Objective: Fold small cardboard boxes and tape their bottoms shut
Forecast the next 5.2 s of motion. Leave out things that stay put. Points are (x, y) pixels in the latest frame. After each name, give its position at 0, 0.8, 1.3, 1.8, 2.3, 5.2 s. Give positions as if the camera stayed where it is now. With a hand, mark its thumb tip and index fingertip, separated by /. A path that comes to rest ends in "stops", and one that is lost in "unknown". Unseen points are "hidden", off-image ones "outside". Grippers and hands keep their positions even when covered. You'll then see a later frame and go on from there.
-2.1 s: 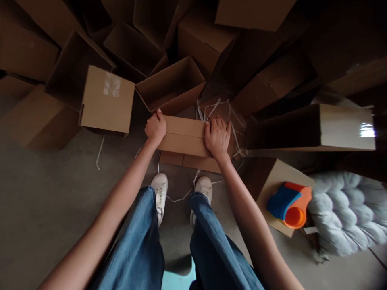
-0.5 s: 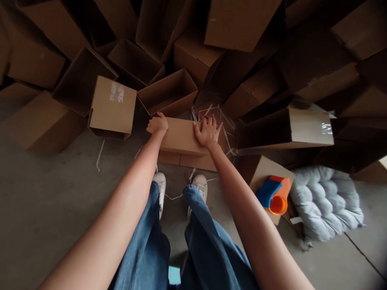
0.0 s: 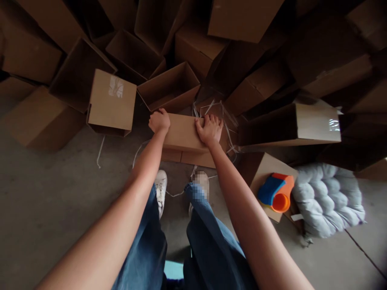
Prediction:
small brown cardboard box: (183, 131) (183, 131) (183, 130) (182, 130) (182, 131) (201, 140)
orange and blue tape dispenser: (276, 192) (276, 192) (276, 192) (276, 192) (276, 192) (211, 132)
left hand: (159, 109)/(161, 115) (159, 109)/(161, 114) (159, 108)/(160, 114) (159, 108)/(161, 114) (162, 107)/(163, 112) (186, 134)/(178, 123)
right hand: (197, 117)/(202, 118) (197, 117)/(203, 118) (197, 116)/(202, 118) (197, 117)/(203, 119) (197, 116)/(203, 119) (218, 126)/(215, 126)

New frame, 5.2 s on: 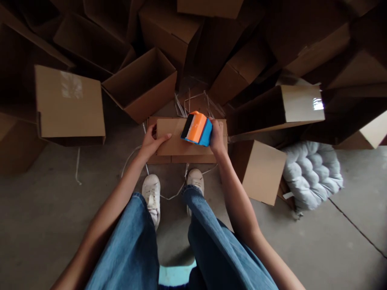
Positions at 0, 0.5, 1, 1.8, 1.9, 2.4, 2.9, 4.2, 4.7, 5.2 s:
orange and blue tape dispenser: (197, 129) (191, 141) (191, 142) (188, 143) (189, 143) (187, 143) (186, 142) (186, 143) (180, 140) (201, 134)
left hand: (170, 134)/(160, 122) (163, 129)/(169, 134) (175, 137)/(171, 139) (174, 136)/(169, 139) (174, 136)/(169, 139) (173, 133)/(167, 139) (171, 133)/(165, 139) (172, 134)/(165, 140) (163, 131)/(157, 138) (124, 127)/(119, 134)
right hand: (203, 121)/(200, 121) (204, 118)/(198, 132) (203, 119)/(201, 134) (203, 121)/(203, 137) (203, 121)/(202, 136) (203, 120)/(201, 137) (201, 121)/(200, 138) (202, 122)/(200, 138) (195, 119)/(202, 139) (214, 113)/(219, 133)

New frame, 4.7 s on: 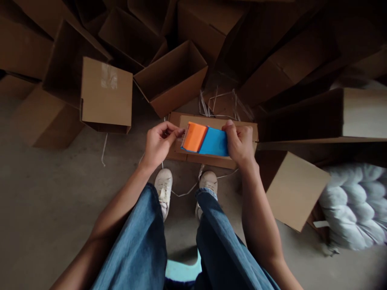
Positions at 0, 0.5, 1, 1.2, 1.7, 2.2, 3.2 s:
orange and blue tape dispenser: (206, 139) (230, 137) (218, 133) (216, 132) stops
left hand: (187, 127)/(180, 134) (150, 119)/(144, 125) (159, 127)/(154, 131) (167, 129)/(157, 131) (174, 131)/(158, 130) (177, 132)/(161, 130) (176, 130)/(169, 134)
right hand: (225, 118)/(227, 141) (248, 114)/(249, 138) (233, 113)/(232, 131) (231, 114)/(229, 130) (229, 114)/(229, 131) stops

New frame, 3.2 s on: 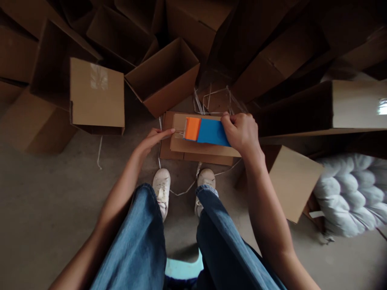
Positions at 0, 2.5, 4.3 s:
left hand: (171, 129)/(164, 133) (173, 128)/(164, 128) (170, 108)/(176, 119)

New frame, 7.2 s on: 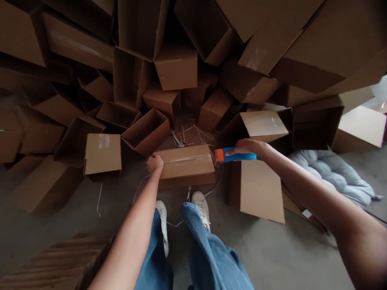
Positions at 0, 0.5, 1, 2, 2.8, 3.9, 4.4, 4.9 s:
orange and blue tape dispenser: (235, 154) (229, 156) (224, 155) (226, 166) hidden (262, 183) stops
left hand: (153, 154)/(155, 159) (153, 154)/(155, 159) (155, 150)/(157, 158) (158, 149)/(159, 156) (158, 150)/(158, 156) (159, 149)/(160, 150) (177, 145)/(177, 146) (176, 146)/(177, 149)
right hand: (223, 152)/(232, 150) (220, 155)/(229, 150) (215, 154)/(228, 149) (215, 165)/(220, 164) unknown

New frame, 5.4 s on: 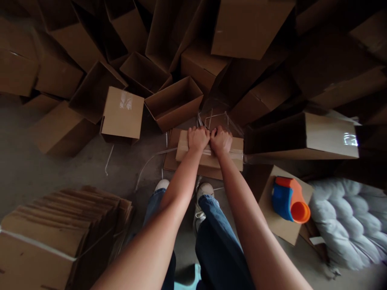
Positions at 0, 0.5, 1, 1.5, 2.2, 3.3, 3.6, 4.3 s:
right hand: (215, 129)/(215, 132) (215, 128)/(214, 133) (215, 128)/(214, 133) (232, 124)/(221, 125) (242, 128)/(246, 120) (237, 129)/(235, 132) stops

